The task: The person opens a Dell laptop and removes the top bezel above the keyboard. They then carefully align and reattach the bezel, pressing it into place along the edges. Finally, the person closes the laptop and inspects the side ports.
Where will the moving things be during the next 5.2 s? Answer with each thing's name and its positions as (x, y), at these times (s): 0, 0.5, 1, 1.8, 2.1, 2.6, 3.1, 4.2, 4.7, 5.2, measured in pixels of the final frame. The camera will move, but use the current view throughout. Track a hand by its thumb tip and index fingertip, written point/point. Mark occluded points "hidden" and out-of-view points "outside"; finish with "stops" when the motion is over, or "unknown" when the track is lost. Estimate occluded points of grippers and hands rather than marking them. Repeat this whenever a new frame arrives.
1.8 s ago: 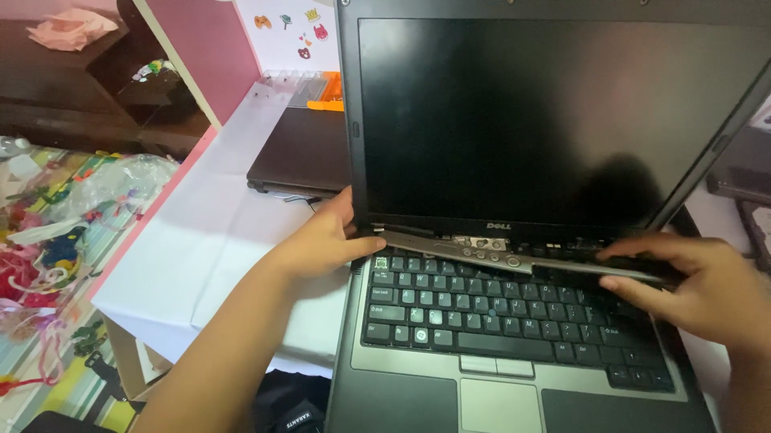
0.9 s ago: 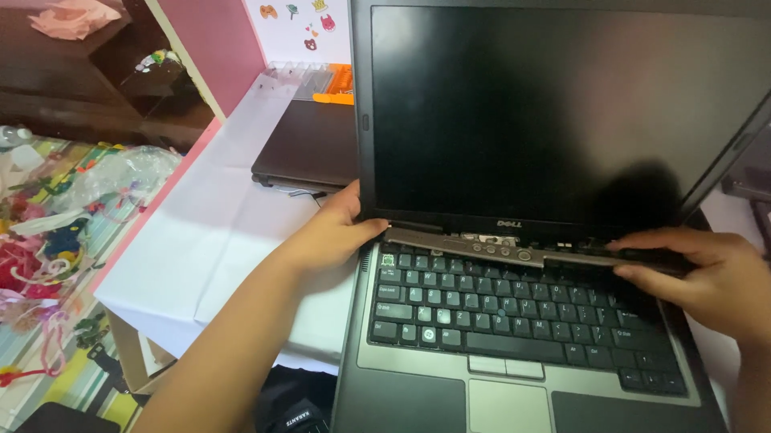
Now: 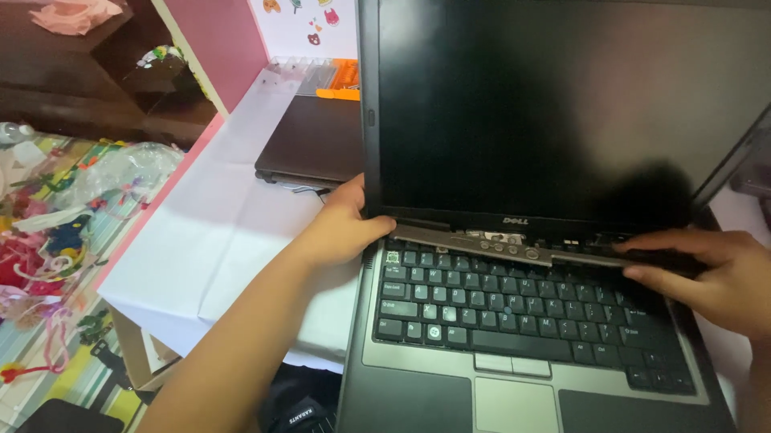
right hand: (631, 276)/(622, 246) (629, 277)/(624, 246) (628, 277)/(620, 247) (621, 275)/(618, 249) (626, 280)/(624, 253) (607, 284)/(605, 261) (564, 275)/(503, 248) (512, 264)/(506, 249) (513, 268)/(501, 253) (512, 267)/(498, 253)

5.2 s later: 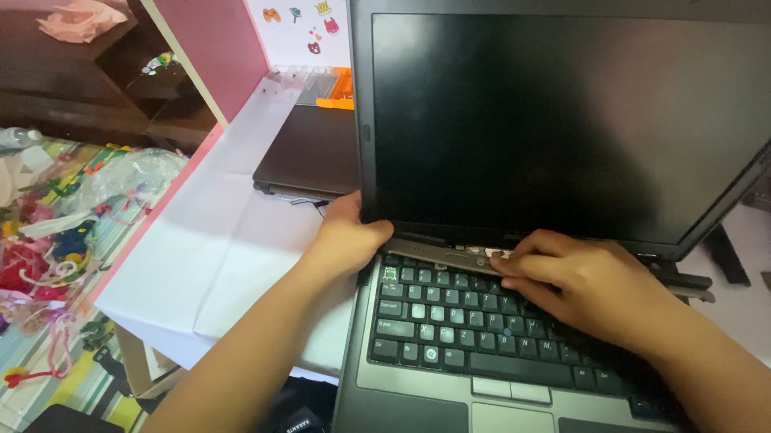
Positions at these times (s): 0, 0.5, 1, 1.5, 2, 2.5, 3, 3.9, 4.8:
left hand: (384, 226)/(396, 213) (382, 241)/(405, 209) (378, 247)/(411, 205) (397, 245)/(399, 194) (395, 238)/(399, 192) (378, 235)/(399, 193) (389, 252)/(397, 198) (386, 247)/(399, 201) (390, 252)/(396, 203)
right hand: (507, 285)/(494, 270) (500, 277)/(513, 279) (497, 282)/(509, 278) (497, 278)/(506, 273) (507, 285)/(509, 261) (502, 280)/(501, 258) (507, 274)/(509, 252) (508, 276)/(516, 246) (506, 280)/(509, 251)

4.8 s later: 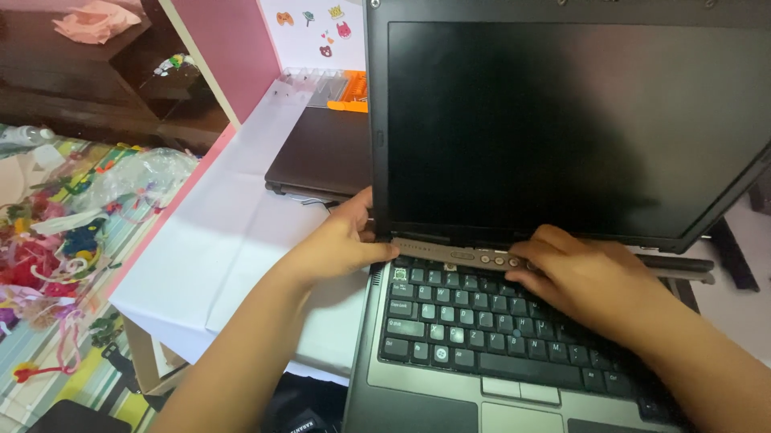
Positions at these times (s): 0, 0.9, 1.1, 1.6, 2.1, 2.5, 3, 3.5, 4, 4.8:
long silver-grey laptop bezel strip with buttons: (546, 263) (546, 261) (547, 261) (560, 259) (571, 258) (566, 261) (568, 262) stops
left hand: (400, 252)/(406, 204) (393, 250)/(408, 209) (395, 247)/(407, 201) (401, 243)/(415, 202) (384, 234)/(390, 204) (383, 251)/(382, 250) (386, 246)/(388, 247) (384, 256)/(394, 248) (385, 259)/(395, 247) (392, 263)/(393, 257)
right hand: (514, 281)/(516, 252) (511, 279)/(516, 251) (515, 278)/(517, 254) (545, 272)/(551, 269) (562, 271)/(559, 258) (556, 276)/(550, 266) stops

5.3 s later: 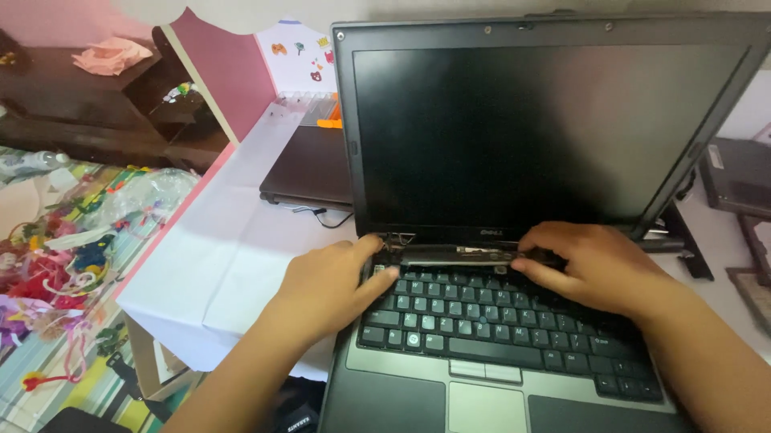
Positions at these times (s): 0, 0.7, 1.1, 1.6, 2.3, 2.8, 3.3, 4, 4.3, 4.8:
long silver-grey laptop bezel strip with buttons: (532, 256) (538, 258) (554, 239) (555, 241) (554, 242) (559, 243) (557, 243) (555, 246) (547, 251) (533, 252)
left hand: (392, 269)/(378, 250) (389, 245)/(392, 247) (394, 253)/(397, 250) (413, 253)/(410, 253) (384, 251)/(400, 256) (390, 245)/(397, 252) (412, 283)/(409, 247) (438, 290)/(414, 243) (438, 304)/(416, 251) (385, 301)/(377, 277)
right hand: (518, 269)/(519, 257) (527, 270)/(527, 260) (544, 250)/(541, 242) (545, 248)/(541, 242) (543, 251)/(540, 245) (544, 253)/(543, 248) (546, 254)/(544, 247) (538, 261)/(536, 244) (533, 270)/(524, 250) (514, 266)/(526, 263)

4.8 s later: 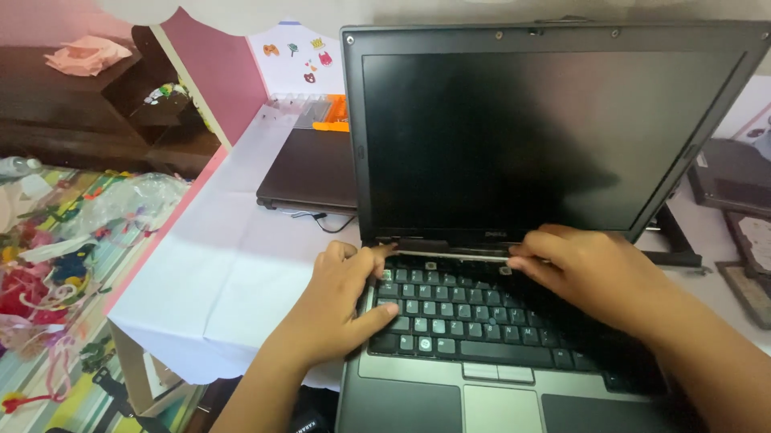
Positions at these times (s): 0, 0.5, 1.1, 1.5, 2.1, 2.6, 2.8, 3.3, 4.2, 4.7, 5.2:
long silver-grey laptop bezel strip with buttons: (535, 253) (529, 268) (523, 261) (519, 259) (520, 262) (518, 262) (514, 260) (507, 263) (505, 259) stops
left hand: (393, 307)/(382, 282) (387, 296)/(379, 257) (361, 251)/(356, 228) (374, 246)/(374, 240) (377, 245)/(370, 240) (373, 244)/(380, 233) (367, 245)/(375, 244) (380, 248)/(383, 240) (393, 244)/(387, 237) (402, 250)/(390, 238) (404, 246)/(385, 234)
right hand: (517, 267)/(528, 263) (509, 285)/(513, 267) (496, 274)/(508, 266) (500, 272)/(498, 263) (500, 277)/(502, 264) (493, 275)/(502, 264) (491, 275)/(501, 261) (482, 271)/(495, 265) (479, 272)/(482, 257) (495, 272)/(501, 257) (488, 267)/(501, 256)

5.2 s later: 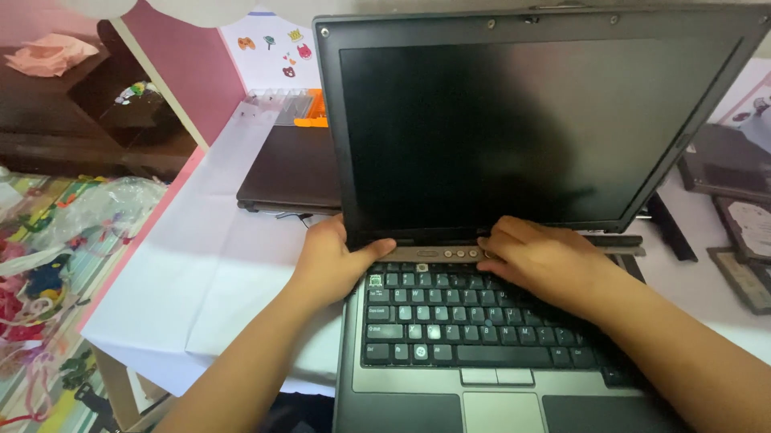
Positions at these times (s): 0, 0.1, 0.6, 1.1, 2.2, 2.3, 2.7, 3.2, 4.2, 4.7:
long silver-grey laptop bezel strip with buttons: (499, 253) (499, 252) (504, 252) (508, 251) (509, 253) (509, 253) (511, 255) (515, 255) (517, 253) (510, 254)
left hand: (395, 246)/(375, 233) (393, 245)/(375, 233) (394, 247)/(373, 233) (394, 244)/(371, 244) (594, 250)/(608, 250) (598, 240)/(609, 243) (602, 239)/(604, 245) (626, 235)/(605, 259) (626, 232)/(604, 257) (613, 236)/(591, 256)
right hand: (483, 264)/(496, 252) (483, 262)/(493, 249) (504, 270)/(517, 255) (636, 244)/(631, 233) (639, 232)/(622, 229) (637, 222)/(623, 231) (635, 220)/(616, 229) (644, 222)/(626, 233) (644, 219)/(617, 228) (638, 231)/(622, 232)

